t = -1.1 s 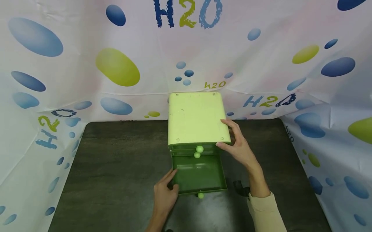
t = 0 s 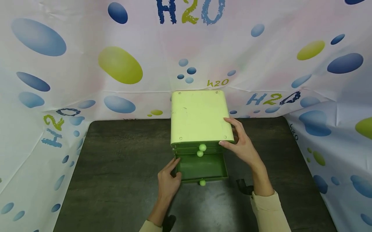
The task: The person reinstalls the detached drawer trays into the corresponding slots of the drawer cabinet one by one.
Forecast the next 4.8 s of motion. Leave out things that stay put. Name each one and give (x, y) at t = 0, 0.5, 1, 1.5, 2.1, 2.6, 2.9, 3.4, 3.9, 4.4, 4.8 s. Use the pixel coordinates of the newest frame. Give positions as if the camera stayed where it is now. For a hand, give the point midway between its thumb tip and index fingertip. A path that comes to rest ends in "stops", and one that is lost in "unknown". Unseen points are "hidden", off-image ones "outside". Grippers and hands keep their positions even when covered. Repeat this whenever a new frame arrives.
green drawer tray with round knob: (201, 168) (201, 167) (201, 167) (200, 165) (200, 164) (200, 163) (200, 163) (199, 162) stops
left hand: (178, 165) (179, 165) (184, 172) (182, 168) (182, 166) (182, 167) (182, 168) (180, 169) (180, 168) (180, 164) (180, 161)

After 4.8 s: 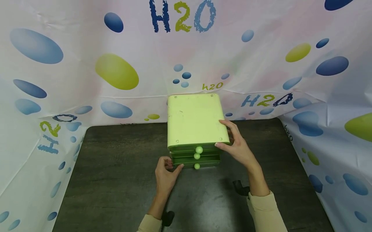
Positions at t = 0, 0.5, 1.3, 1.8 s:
left hand: (177, 164) (176, 158) (176, 155) (176, 154)

